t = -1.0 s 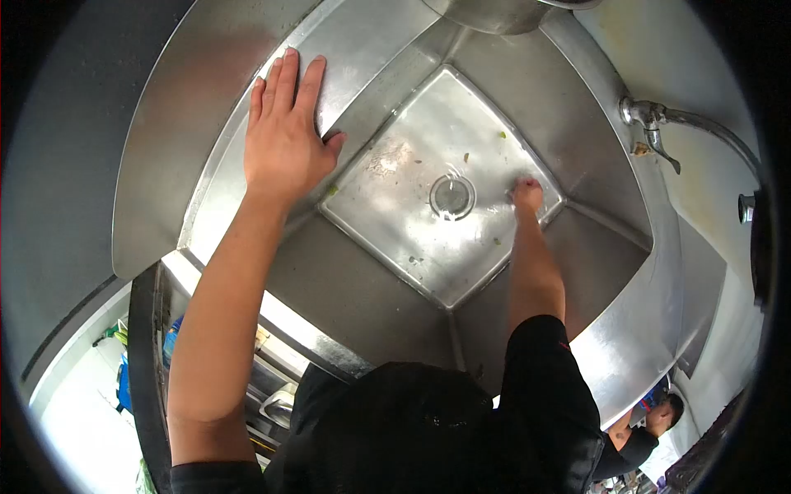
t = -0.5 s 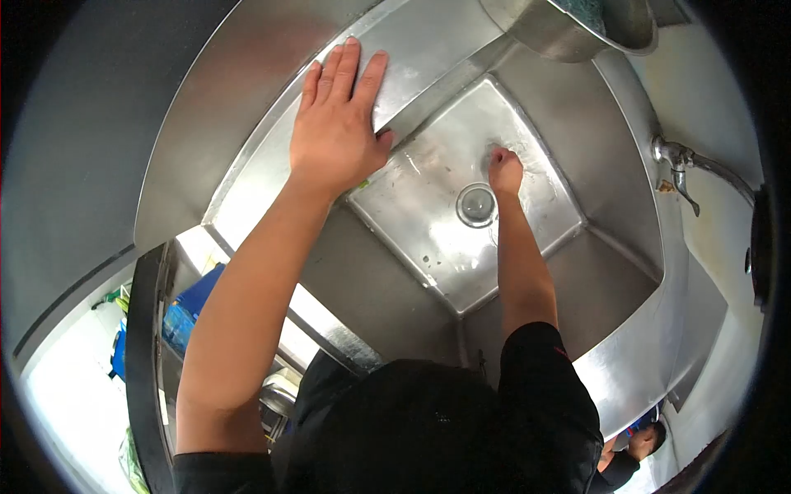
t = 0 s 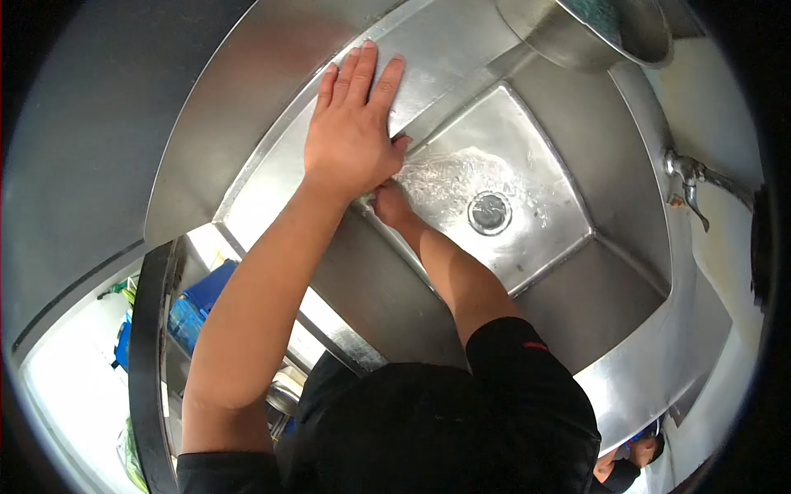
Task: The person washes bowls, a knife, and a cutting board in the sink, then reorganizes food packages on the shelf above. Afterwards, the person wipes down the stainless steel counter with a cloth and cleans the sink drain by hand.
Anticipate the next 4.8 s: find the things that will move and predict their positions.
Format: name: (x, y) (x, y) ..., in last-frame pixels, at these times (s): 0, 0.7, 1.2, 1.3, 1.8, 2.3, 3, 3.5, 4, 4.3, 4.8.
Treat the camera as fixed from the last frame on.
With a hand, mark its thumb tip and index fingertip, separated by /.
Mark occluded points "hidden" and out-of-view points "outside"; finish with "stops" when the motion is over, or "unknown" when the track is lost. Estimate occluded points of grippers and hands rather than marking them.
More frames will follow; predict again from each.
small bunch of food scraps: (475, 215) (427, 278) hidden hidden hidden (431, 297) (456, 309) (478, 319) (494, 446) (518, 465) hidden
right hand: (373, 190)/(367, 183) (419, 279)/(420, 274) (497, 250)/(502, 253) (527, 242)/(532, 245) (438, 302)/(434, 299) (432, 294)/(429, 296) (481, 206)/(482, 209) (477, 317)/(478, 315) (495, 443)/(502, 438) (521, 467)/(528, 463) (556, 479)/(564, 481)

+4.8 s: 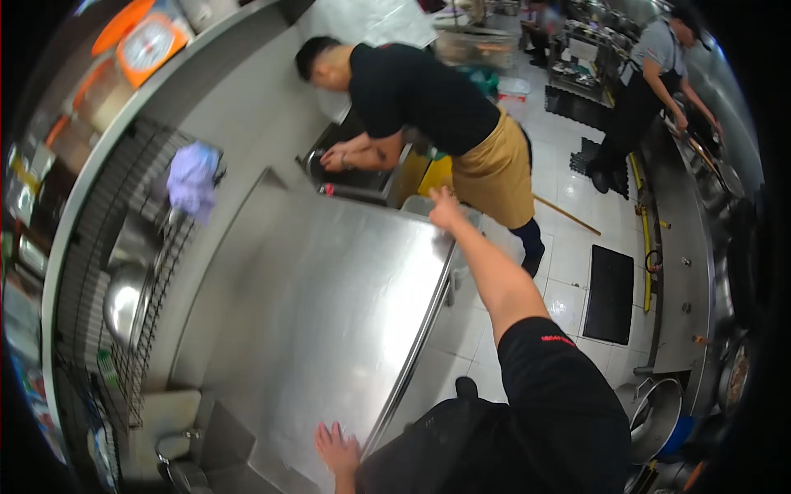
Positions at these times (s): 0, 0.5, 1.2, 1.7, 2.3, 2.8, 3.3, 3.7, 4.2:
wooden-handled mop with green clamp: (554, 207) (554, 207) (554, 207) (554, 207) (554, 207) (554, 207) (554, 207) (478, 171) (482, 206)
left hand: (351, 436)/(334, 422) (346, 342)/(329, 333) (632, 196)/(636, 194) (577, 168)/(571, 167) (524, 126)/(522, 126) (477, 105)/(473, 108) (508, 134)/(504, 140) (496, 129)/(490, 132) (482, 163)/(478, 164)
right hand: (430, 210)/(427, 186) (542, 333)/(548, 335) (599, 350)/(597, 355) (633, 190)/(631, 192) (620, 193)/(619, 198) (563, 92)/(562, 94) (565, 105)/(564, 108) (569, 109)/(569, 113) (611, 134)/(612, 140)

